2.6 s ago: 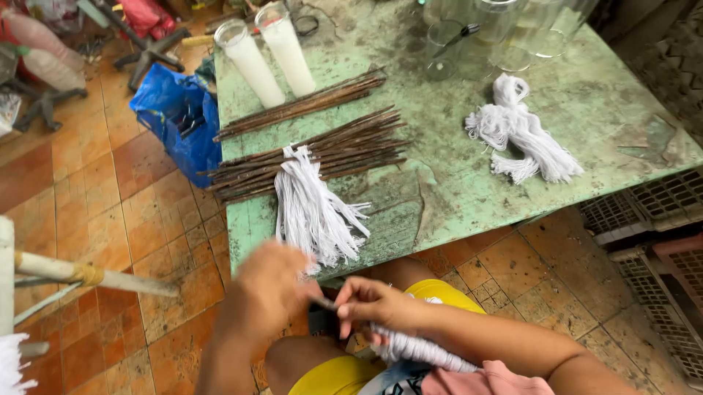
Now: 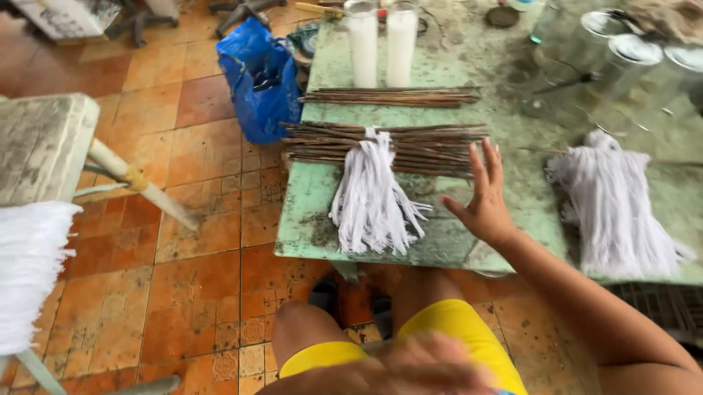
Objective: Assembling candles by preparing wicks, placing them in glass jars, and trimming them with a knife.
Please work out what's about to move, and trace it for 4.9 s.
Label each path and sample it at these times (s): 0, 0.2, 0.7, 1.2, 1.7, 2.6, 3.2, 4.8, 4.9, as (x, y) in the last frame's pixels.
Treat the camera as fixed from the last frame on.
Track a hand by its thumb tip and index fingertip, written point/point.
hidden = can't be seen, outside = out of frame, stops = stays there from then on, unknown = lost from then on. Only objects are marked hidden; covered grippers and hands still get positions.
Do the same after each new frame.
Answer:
white candle in tall glass jar: (401, 45) (401, 45) (397, 41) (450, 22) (480, 197) (478, 187) stops
left hand: (464, 371)/(469, 380) (266, 258)/(256, 241) (309, 295)/(298, 289) (305, 286)/(297, 280) (307, 288)/(301, 287) (304, 289)/(301, 291) (303, 290)/(300, 292) (299, 272)/(300, 264) (337, 257)/(338, 248)
right hand: (442, 197)/(471, 150) (423, 132)/(459, 80) (375, 26)/outside (420, 28)/outside (463, 194)/(497, 162) (471, 190)/(498, 170) (470, 192)/(498, 171) unknown

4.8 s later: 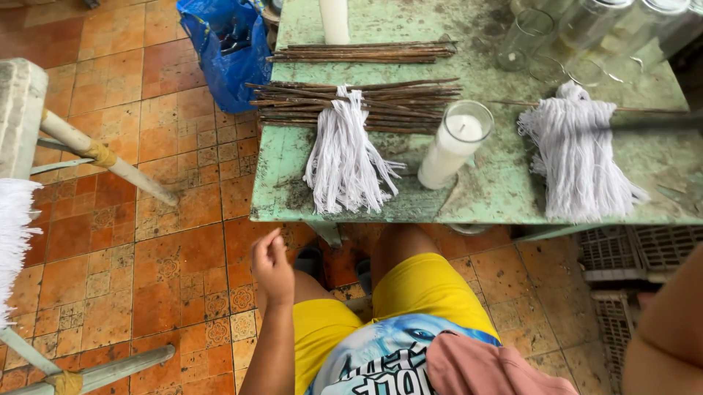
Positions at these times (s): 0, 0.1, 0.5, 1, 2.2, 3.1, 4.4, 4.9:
white candle in tall glass jar: (453, 146) (453, 146) (453, 146) (453, 146) (464, 176) (475, 184) (469, 186) (463, 187)
knife with dark handle: hidden (628, 187) (459, 262) (387, 270) (400, 218) (454, 207) (436, 205) (425, 205)
left hand: (276, 240)/(277, 232) (311, 222)/(312, 212) (449, 272)/(449, 261) (388, 264)/(400, 255) (393, 212)/(408, 192) (465, 195)/(474, 178) (448, 191)/(460, 183) (437, 188)/(450, 185)

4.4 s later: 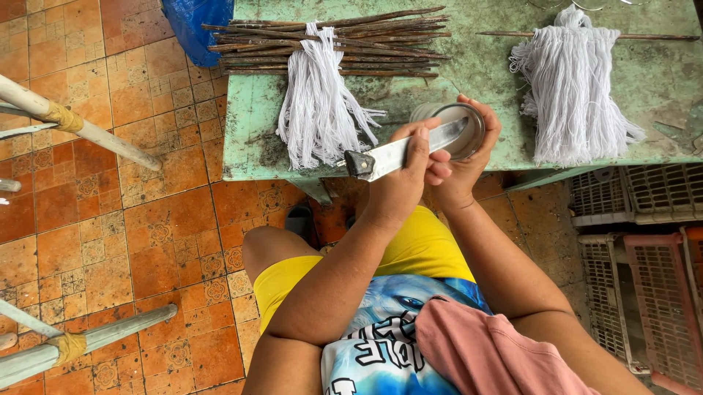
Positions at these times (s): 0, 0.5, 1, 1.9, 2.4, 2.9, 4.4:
white candle in tall glass jar: (451, 128) (442, 129) (443, 131) (442, 132) (439, 133) (436, 134) (441, 118)
knife with dark handle: (409, 147) (397, 149) (401, 149) (402, 149) (402, 151) (399, 152) (346, 119)
left hand: (420, 131)/(435, 121) (408, 128)/(424, 124) (414, 128)/(427, 125) (421, 130)/(432, 129) (420, 132)/(431, 132) (420, 135)/(430, 134) (368, 117)/(379, 89)
right hand: (420, 130)/(476, 106) (413, 131)/(465, 107) (413, 138)/(466, 110) (407, 149)/(459, 110) (412, 165)/(450, 111) (414, 175)/(440, 113) (442, 151)/(437, 82)

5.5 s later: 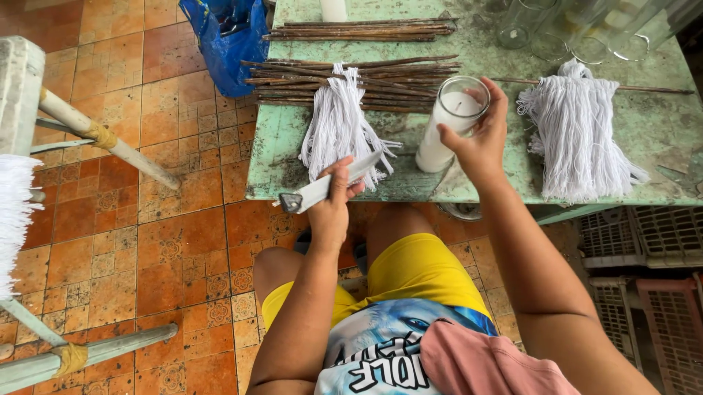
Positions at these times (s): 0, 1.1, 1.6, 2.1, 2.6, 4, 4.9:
white candle in tall glass jar: (450, 125) (366, 146) (361, 151) (360, 155) (362, 153) stops
knife with dark handle: (331, 184) (277, 211) (307, 208) stops
left hand: (342, 168)/(346, 157) (290, 201)/(293, 192) (317, 203)/(318, 192) (317, 202)/(317, 192) (315, 200)/(313, 189) (314, 198)/(313, 186) (317, 200)/(318, 192)
right hand: (437, 126)/(487, 78) (351, 193)/(316, 167) (357, 194)/(322, 170) (356, 197)/(324, 174) stops

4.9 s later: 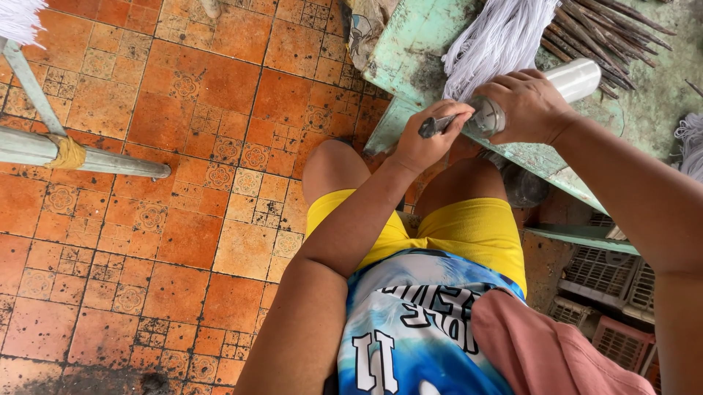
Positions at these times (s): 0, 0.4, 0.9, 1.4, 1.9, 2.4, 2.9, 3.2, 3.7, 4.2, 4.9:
knife with dark handle: (447, 122) (445, 125) (451, 131) (455, 137) (455, 135) (457, 138) (454, 131) (455, 132) (459, 139) (459, 134) (452, 140)
left hand: (466, 118)/(472, 110) (465, 122)/(472, 114) (470, 127)/(476, 116) (472, 133)/(481, 123) (473, 131)/(481, 122) (474, 136)/(483, 123) (471, 128)/(478, 120) (472, 130)/(478, 123) stops
right hand: (488, 140)/(473, 91) (486, 141)/(475, 94) (501, 143)/(478, 97) (500, 142)/(485, 99) stops

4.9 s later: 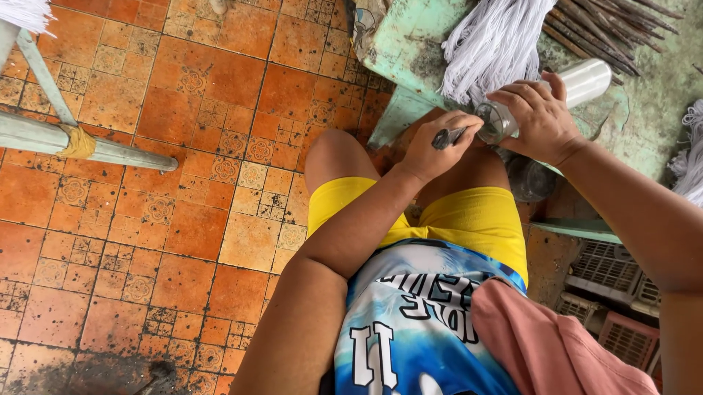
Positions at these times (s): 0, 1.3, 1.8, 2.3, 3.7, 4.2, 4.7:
white candle in tall glass jar: (544, 98) (547, 100) (562, 100) outside (646, 104) (655, 81) (671, 79)
knife with dark handle: (456, 134) (458, 134) (452, 104) (575, 3) (459, 60) (472, 61) (475, 40)
left hand: (477, 129)/(482, 121) (479, 130)/(483, 122) (470, 93)/(472, 92) outside (480, 45)/(479, 47) (496, 45)/(493, 44) (504, 26)/(501, 18)
right hand: (501, 139)/(492, 94) (505, 140)/(496, 100) (497, 130)/(512, 87) outside (624, 93)/(700, 70) (611, 68)/outside (658, 83)/outside

